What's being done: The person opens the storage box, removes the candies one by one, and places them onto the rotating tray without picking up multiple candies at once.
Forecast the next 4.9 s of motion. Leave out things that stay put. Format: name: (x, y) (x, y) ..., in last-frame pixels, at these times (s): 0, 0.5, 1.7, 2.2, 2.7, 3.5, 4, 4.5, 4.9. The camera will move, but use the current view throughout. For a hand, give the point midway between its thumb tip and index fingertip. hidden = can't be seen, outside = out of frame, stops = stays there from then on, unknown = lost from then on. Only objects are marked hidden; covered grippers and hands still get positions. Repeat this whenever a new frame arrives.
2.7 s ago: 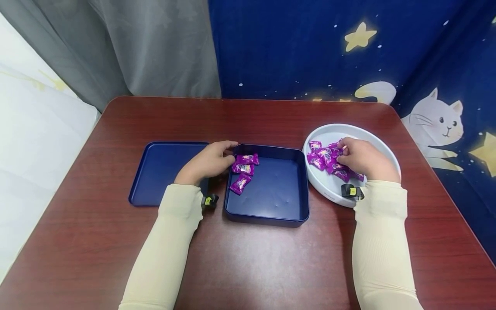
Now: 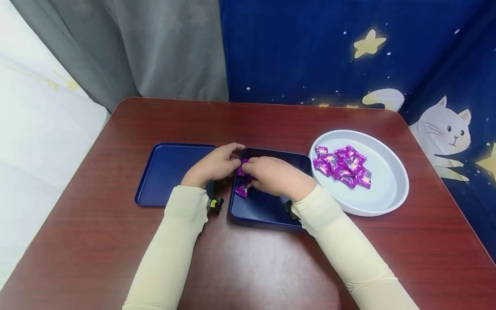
purple wrapped candy: (243, 189) (243, 189) (249, 191) (248, 186) (248, 185) (256, 184) (260, 188) (261, 185) (262, 180)
right hand: (244, 180) (240, 189) (248, 192) (243, 188) (243, 185) (253, 186) (256, 192) (257, 187) (255, 181)

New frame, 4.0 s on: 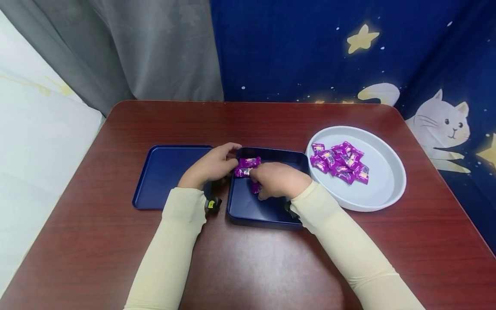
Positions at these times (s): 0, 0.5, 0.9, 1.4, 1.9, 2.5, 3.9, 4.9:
purple wrapped candy: (256, 187) (257, 184) (257, 178) (270, 160) (302, 146) (330, 137) (341, 146) (342, 145)
right hand: (254, 192) (254, 186) (252, 180) (265, 162) (296, 150) (323, 140) (335, 149) (333, 142)

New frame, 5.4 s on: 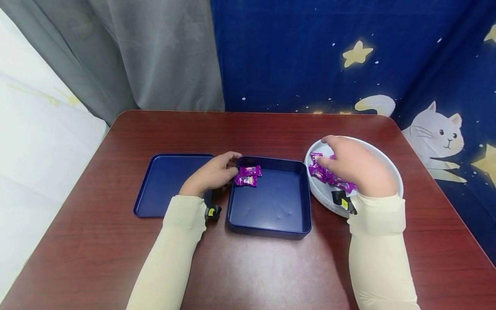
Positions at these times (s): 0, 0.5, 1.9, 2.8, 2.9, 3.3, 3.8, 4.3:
right hand: (315, 152) (272, 169) (246, 178) (247, 182) (247, 182) (246, 183) (245, 192) (246, 193)

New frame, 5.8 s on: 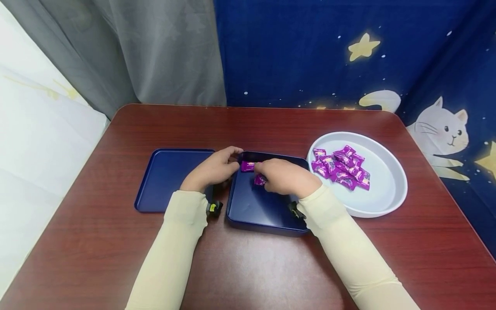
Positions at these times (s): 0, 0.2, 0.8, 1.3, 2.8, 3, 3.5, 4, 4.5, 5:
purple wrapped candy: (260, 180) (262, 176) (270, 170) (280, 165) (347, 152) (347, 152) (347, 152) (348, 152) (345, 150) hidden
right hand: (256, 181) (257, 178) (265, 172) (275, 166) (340, 155) (339, 156) (339, 155) (340, 155) (337, 153) (311, 150)

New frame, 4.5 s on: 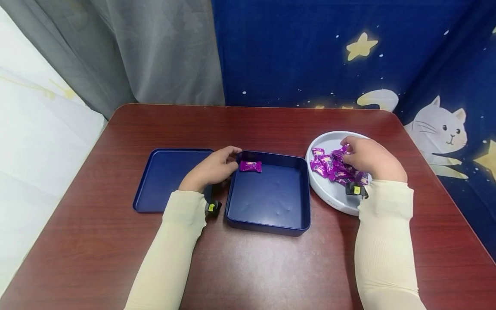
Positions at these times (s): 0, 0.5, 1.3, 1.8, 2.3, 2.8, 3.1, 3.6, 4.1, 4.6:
purple wrapped candy: (250, 166) (250, 166) (250, 166) (250, 166) (251, 169) (251, 172) (252, 173) (253, 175) (257, 175) (264, 170)
right hand: (337, 153) (311, 151) (273, 161) (250, 175) (242, 175) (247, 178) (248, 176) (250, 177) (255, 178) (260, 171)

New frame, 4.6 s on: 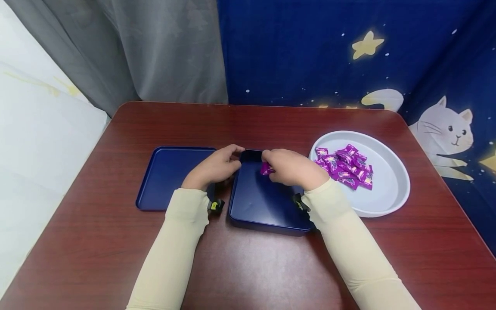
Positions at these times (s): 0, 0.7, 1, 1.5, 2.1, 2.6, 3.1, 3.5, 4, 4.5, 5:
purple wrapped candy: (267, 169) (280, 164) (291, 162) (317, 155) (336, 154) (345, 155) (342, 156) (343, 154) (344, 153) (344, 153) hidden
dark blue square storage box: (271, 192) (271, 192) (271, 192) (271, 192) (271, 192) (271, 192) (271, 192) (271, 192) (271, 192) (271, 192) (269, 182)
right hand: (262, 170) (274, 167) (286, 166) (312, 158) (331, 155) (339, 159) (334, 159) (335, 156) (337, 148) (335, 146) (328, 145)

